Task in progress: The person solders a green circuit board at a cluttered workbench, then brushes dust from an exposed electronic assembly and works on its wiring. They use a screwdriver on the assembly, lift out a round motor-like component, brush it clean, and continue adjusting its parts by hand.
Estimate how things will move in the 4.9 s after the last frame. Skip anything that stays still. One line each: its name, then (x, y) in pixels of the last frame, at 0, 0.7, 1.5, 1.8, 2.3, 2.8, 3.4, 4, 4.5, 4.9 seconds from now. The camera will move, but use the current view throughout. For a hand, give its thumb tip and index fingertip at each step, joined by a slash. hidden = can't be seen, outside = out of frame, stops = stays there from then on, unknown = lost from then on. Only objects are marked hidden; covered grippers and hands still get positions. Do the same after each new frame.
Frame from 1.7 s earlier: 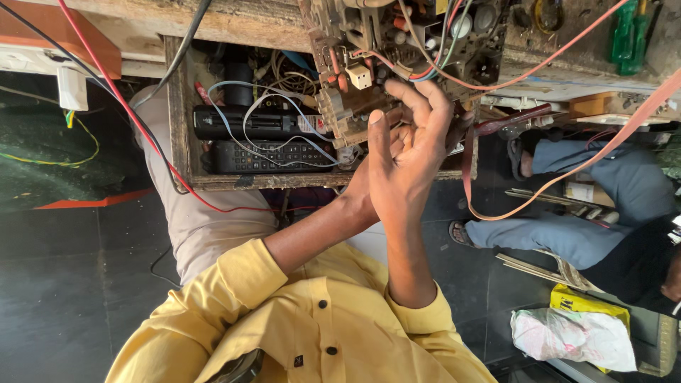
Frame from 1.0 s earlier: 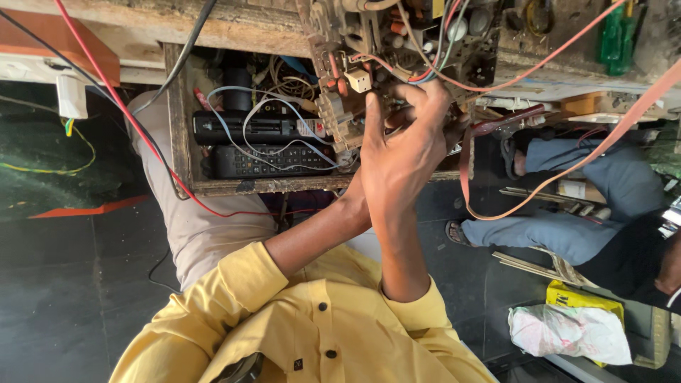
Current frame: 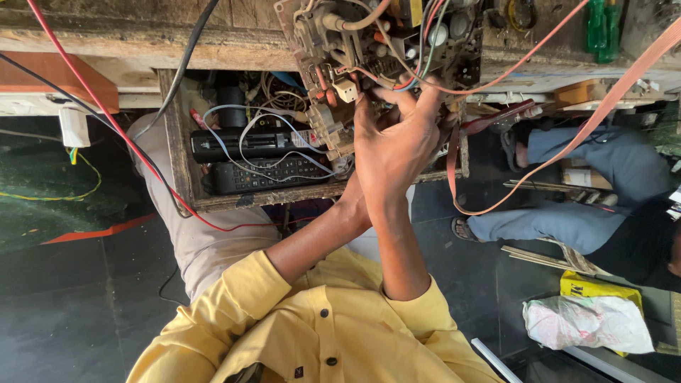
large dusty brown circuit board: (383, 62) (384, 61) (387, 58) (387, 58) (385, 62) (379, 62) (393, 69) (409, 68) (400, 66) (398, 69)
red-handled paintbrush: (473, 126) (473, 126) (473, 126) (473, 126) (473, 126) (473, 126) (473, 126) (483, 97) outside (571, 3)
left hand: (409, 180)/(408, 157) (411, 176)/(413, 155) (412, 170)/(415, 148) (411, 170)/(415, 147) (410, 169)/(415, 147) (390, 163)/(398, 147) (418, 180)/(446, 149) (355, 148)/(322, 117) stops
right hand: (361, 98)/(410, 73) (367, 97)/(406, 77) (379, 89)/(399, 76) (376, 94)/(395, 76) (375, 97)/(387, 83) (372, 98)/(389, 85) (417, 247)/(415, 239) (470, 97)/(473, 106) outside outside

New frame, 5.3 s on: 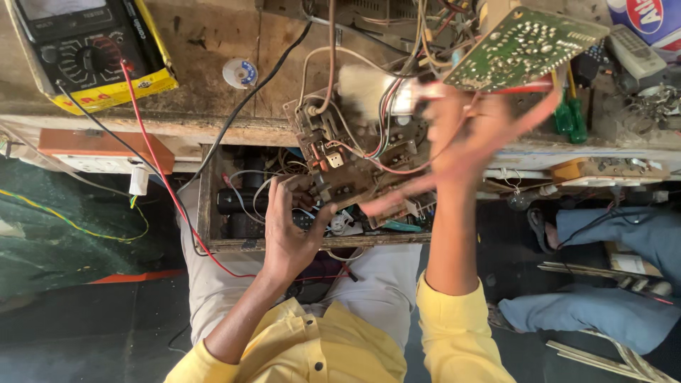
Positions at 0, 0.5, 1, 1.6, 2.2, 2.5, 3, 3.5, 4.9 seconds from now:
large dusty brown circuit board: (370, 145) (372, 143) (379, 146) (380, 152) (377, 145) (388, 150) (370, 110) (378, 122) (330, 144)
red-handled paintbrush: (442, 94) (536, 192) (440, 218) (442, 199) stops
small green circuit board: (524, 49) (524, 49) (524, 49) (524, 49) (524, 49) (524, 49) (524, 49) (524, 49) (499, 69)
left hand: (333, 206)/(310, 178) (333, 209)/(308, 181) (328, 207)/(294, 170) (294, 122)/(287, 100) (278, 142)/(282, 103) (286, 153)/(276, 136) (297, 165)/(280, 164) (345, 164)/(338, 156) (445, 152)/(425, 21)
right hand: (465, 80)/(472, 68) (580, 191)/(562, 187) (458, 209)/(454, 217) (487, 173)/(500, 165) (479, 184)/(474, 197) (433, 205)/(452, 185) (445, 125)/(461, 90) (453, 122)/(570, 113) (420, 72)/(577, 28)

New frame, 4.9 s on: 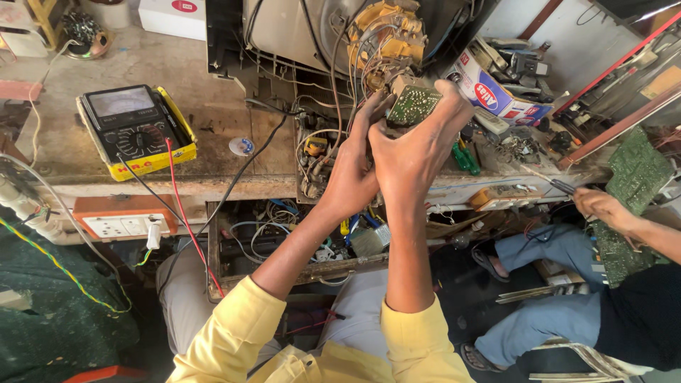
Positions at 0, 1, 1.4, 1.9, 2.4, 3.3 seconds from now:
small green circuit board: (415, 106) (412, 113) (412, 111) (409, 131) (385, 211) (410, 225)
left hand: (400, 154)/(376, 89) (400, 160)/(373, 101) (402, 163)/(372, 100) (384, 159)/(373, 101) (382, 141)/(388, 116) (386, 153)/(380, 148)
right hand: (378, 114)/(440, 83) (376, 115)/(454, 91) (377, 117)/(448, 94) (383, 148)/(440, 120) (376, 229)/(399, 214) (463, 167)/(473, 163)

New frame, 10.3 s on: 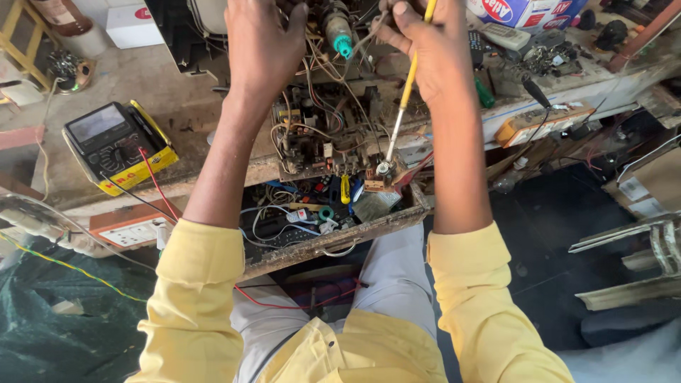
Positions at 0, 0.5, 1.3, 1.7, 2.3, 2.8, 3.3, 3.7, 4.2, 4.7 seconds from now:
long screwdriver with green handle and yellow shaft: (428, 16) (368, 132) (440, 181) (480, 177) (461, 44) (367, 43) (349, 54) stops
left hand: (299, 8)/outside (300, 92)/(315, 82) (309, 150)/(307, 115) (333, 157)/(315, 122) (312, 32)/(309, 2) (314, 14)/(310, 9) (316, 11)/(313, 7) (317, 14)/(312, 17) (313, 18)/(310, 15) (310, 23)/(307, 24)
right hand: (397, 6)/outside (353, 159)/(346, 160) (410, 179)/(398, 169) (464, 167)/(433, 159) (399, 69)/(405, 39) (331, 49)/outside (332, 43)/outside (330, 48)/outside (329, 50)/outside (334, 58)/outside

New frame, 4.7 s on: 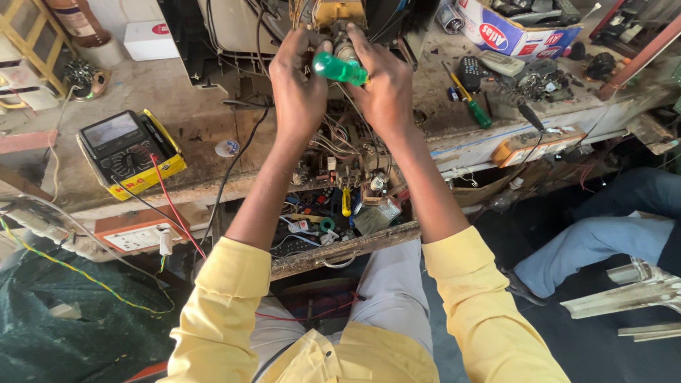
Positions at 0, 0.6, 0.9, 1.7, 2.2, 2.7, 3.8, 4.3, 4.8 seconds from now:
long screwdriver with green handle and yellow shaft: (360, 76) (362, 77) (363, 77) (365, 78) (367, 80) (364, 85) (486, 74) (454, 114) (499, 61)
small dark ring-shaped component: (343, 47) (338, 44) (338, 43) (335, 49) (336, 49) (347, 56) (445, 84) (445, 126) (443, 122)
left hand: (322, 46)/(319, 47) (322, 46)/(318, 44) (325, 50)/(320, 50) (323, 48)/(319, 50) (323, 51)/(320, 54) (329, 46)/(329, 39) (322, 91)/(323, 85) (335, 87)/(335, 55) (335, 76)/(334, 42)
right hand: (342, 78)/(350, 25) (345, 69)/(352, 22) (350, 73)/(355, 24) (350, 73)/(352, 29) (340, 69)/(351, 30) (331, 72)/(353, 39) (428, 98)/(434, 90) (429, 127)/(460, 127) (495, 61)/(490, 80)

